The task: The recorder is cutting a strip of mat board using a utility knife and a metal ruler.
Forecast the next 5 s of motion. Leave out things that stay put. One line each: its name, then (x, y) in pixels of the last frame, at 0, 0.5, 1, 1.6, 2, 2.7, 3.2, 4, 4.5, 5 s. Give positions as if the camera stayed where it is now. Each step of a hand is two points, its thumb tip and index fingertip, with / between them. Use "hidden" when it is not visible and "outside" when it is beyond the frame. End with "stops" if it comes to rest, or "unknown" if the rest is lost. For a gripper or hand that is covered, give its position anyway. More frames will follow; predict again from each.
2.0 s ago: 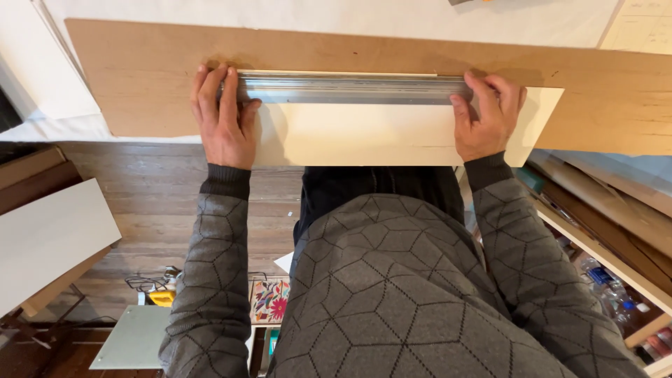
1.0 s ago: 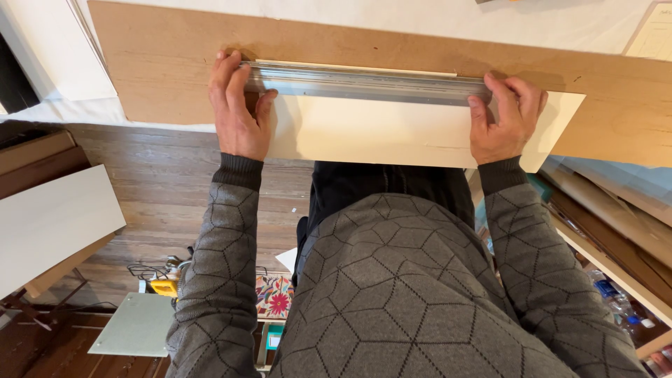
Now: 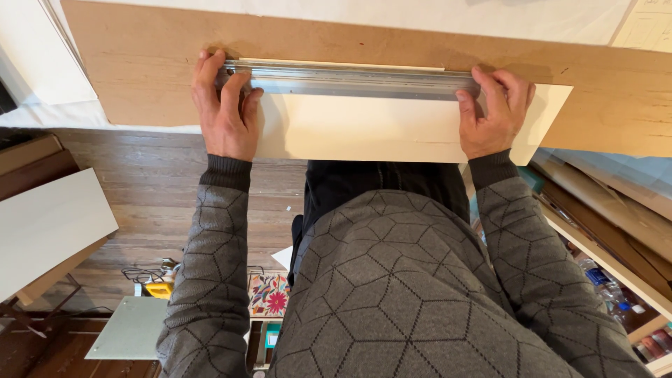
metal ruler: (350, 81) (349, 82) (347, 82) (346, 81) (325, 78) (280, 92) (301, 90) (289, 106) (290, 103) (296, 103)
black and yellow utility knife: hidden hidden hidden hidden hidden outside (385, 19) (228, 87) (227, 90) (271, 95)
left hand: (257, 90)/(246, 75) (256, 92)/(246, 76) (255, 91)/(244, 76) (253, 90)/(243, 75) (277, 96)/(234, 71) (314, 87)/(224, 85) (314, 91)/(247, 81) (319, 98)/(234, 83) (322, 99)/(235, 84) (323, 100)/(246, 89)
right hand: (456, 90)/(476, 72) (455, 90)/(474, 72) (454, 90)/(474, 72) (453, 91)/(473, 73) (443, 89)/(459, 71) (365, 104)/(375, 83) (402, 56)/(390, 19) (241, 93)/(217, 82) (227, 93)/(225, 85) (238, 92)/(234, 88)

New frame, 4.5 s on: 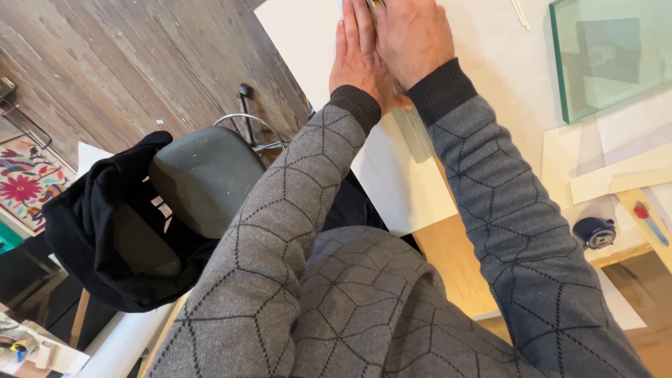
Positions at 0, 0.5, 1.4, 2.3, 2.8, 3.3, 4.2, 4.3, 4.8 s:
metal ruler: (388, 77) (390, 81) (401, 83) (400, 80) (395, 78) (399, 79) (401, 76) (402, 75) (397, 80)
black and yellow utility knife: (378, 4) (406, 61) (451, 151) (444, 90) hidden hidden (463, 169) (474, 180) (479, 91)
left hand: (410, 104)/(373, 4) (408, 105)/(369, 18) (413, 99)/(376, 24) (413, 100)/(376, 15) (412, 100)/(372, 14) (413, 102)/(376, 14) (412, 95)/(371, 22) (411, 95)/(371, 18) (413, 101)/(372, 15)
right hand: (377, 7)/outside (389, 22)/(389, 14) (457, 174)/(453, 147) (447, 112)/(447, 79) unknown

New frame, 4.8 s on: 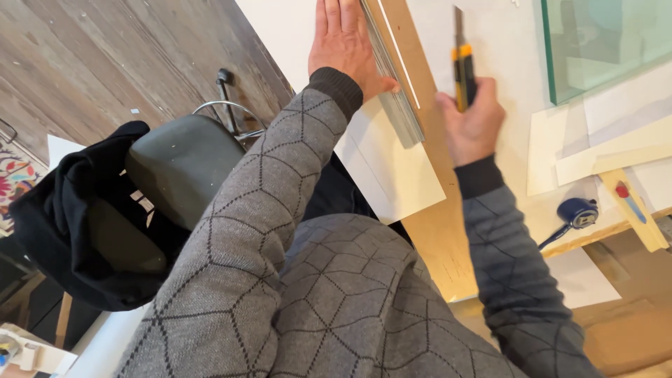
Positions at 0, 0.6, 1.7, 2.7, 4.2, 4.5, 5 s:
metal ruler: (380, 61) (365, 45) (382, 33) (396, 61) (428, 115) stops
black and yellow utility knife: (463, 69) (431, 70) outside (455, 150) (471, 184) stops
thin mat board strip: (398, 53) (412, 36) hidden hidden hidden hidden hidden
left hand: (397, 82)/outside (397, 85)/outside (383, 95)/outside (365, 54)/(385, 23) (373, 31)/outside stops
right hand: (440, 92)/(467, 80) (425, 91)/(444, 81) outside (438, 151)/(446, 162) (458, 180)/(466, 184) stops

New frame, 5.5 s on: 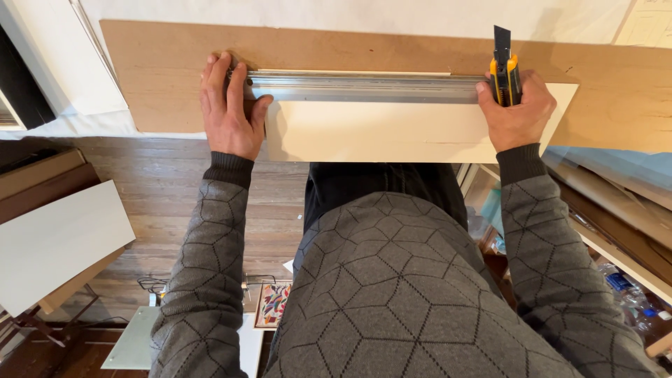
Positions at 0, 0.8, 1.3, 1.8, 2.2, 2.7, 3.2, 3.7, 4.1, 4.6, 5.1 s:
metal ruler: (365, 87) (363, 87) (363, 87) (363, 88) (363, 87) (363, 87) (362, 87) (360, 87) (353, 86) (303, 90) (311, 97)
black and yellow utility knife: (505, 72) (504, 73) (503, 72) (503, 73) (509, 72) (507, 72) (509, 72) (505, 72) (508, 66) (464, 64) (435, 74)
left hand: (269, 94)/(242, 65) (269, 94)/(241, 65) (270, 94)/(241, 65) (270, 96)/(241, 65) (258, 95)/(234, 63) (259, 96)/(238, 66) (261, 95)/(234, 64) (259, 97)/(232, 65) (261, 98)/(221, 69) (309, 107)/(278, 90) (332, 86)/(256, 87)
right hand: (482, 89)/(493, 81) (483, 90)/(493, 78) (482, 90)/(493, 78) (483, 90)/(492, 79) (486, 89)/(495, 75) (485, 89)/(493, 75) (485, 89)/(493, 73) (483, 89)/(492, 73) (477, 88)/(488, 72) (440, 96)/(446, 79) (418, 105)/(419, 92)

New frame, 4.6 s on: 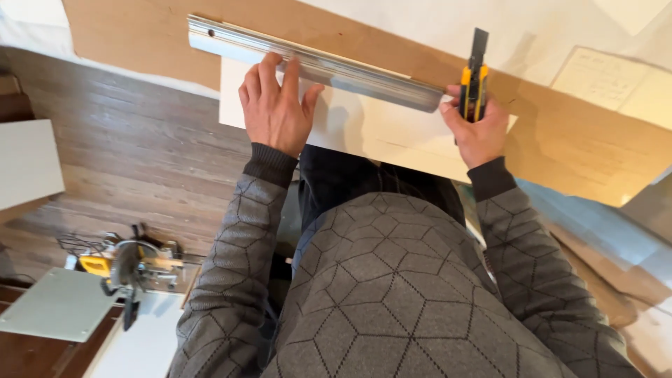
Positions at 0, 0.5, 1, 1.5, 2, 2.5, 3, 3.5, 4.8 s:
metal ruler: (317, 67) (321, 77) (328, 76) (315, 81) (317, 82) (325, 81) (333, 78) (332, 74) (326, 81)
black and yellow utility knife: (474, 82) (447, 84) (394, 30) (259, 42) (256, 47) (274, 52) (335, 74) (392, 92) hidden
left hand: (321, 86)/(293, 60) (344, 72)/(265, 52) (356, 80)/(267, 55) (354, 86)/(269, 49) (355, 85)/(268, 53) (357, 84)/(277, 54) stops
right hand: (446, 107)/(453, 92) (425, 110)/(427, 98) (402, 53)/(398, 15) (263, 46)/(249, 34) (256, 51)/(247, 42) (279, 57)/(260, 47) (359, 85)/(328, 69) (420, 105)/(387, 89) (269, 45)/(269, 37)

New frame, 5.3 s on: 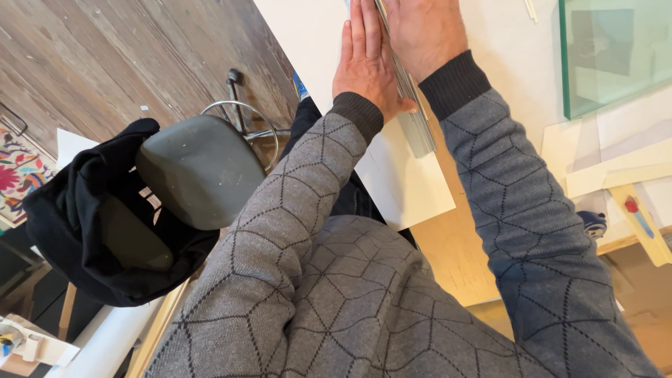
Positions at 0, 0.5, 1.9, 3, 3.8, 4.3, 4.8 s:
metal ruler: (394, 73) (394, 74) (406, 75) (426, 68) (447, 124) stops
black and yellow utility knife: hidden hidden (512, 109) (486, 171) (486, 199) stops
left hand: (412, 103)/(374, 11) (411, 103)/(373, 16) (422, 103)/(384, 12) (392, 81)/(420, 36) (396, 15)/outside (397, 34)/outside (398, 34)/outside

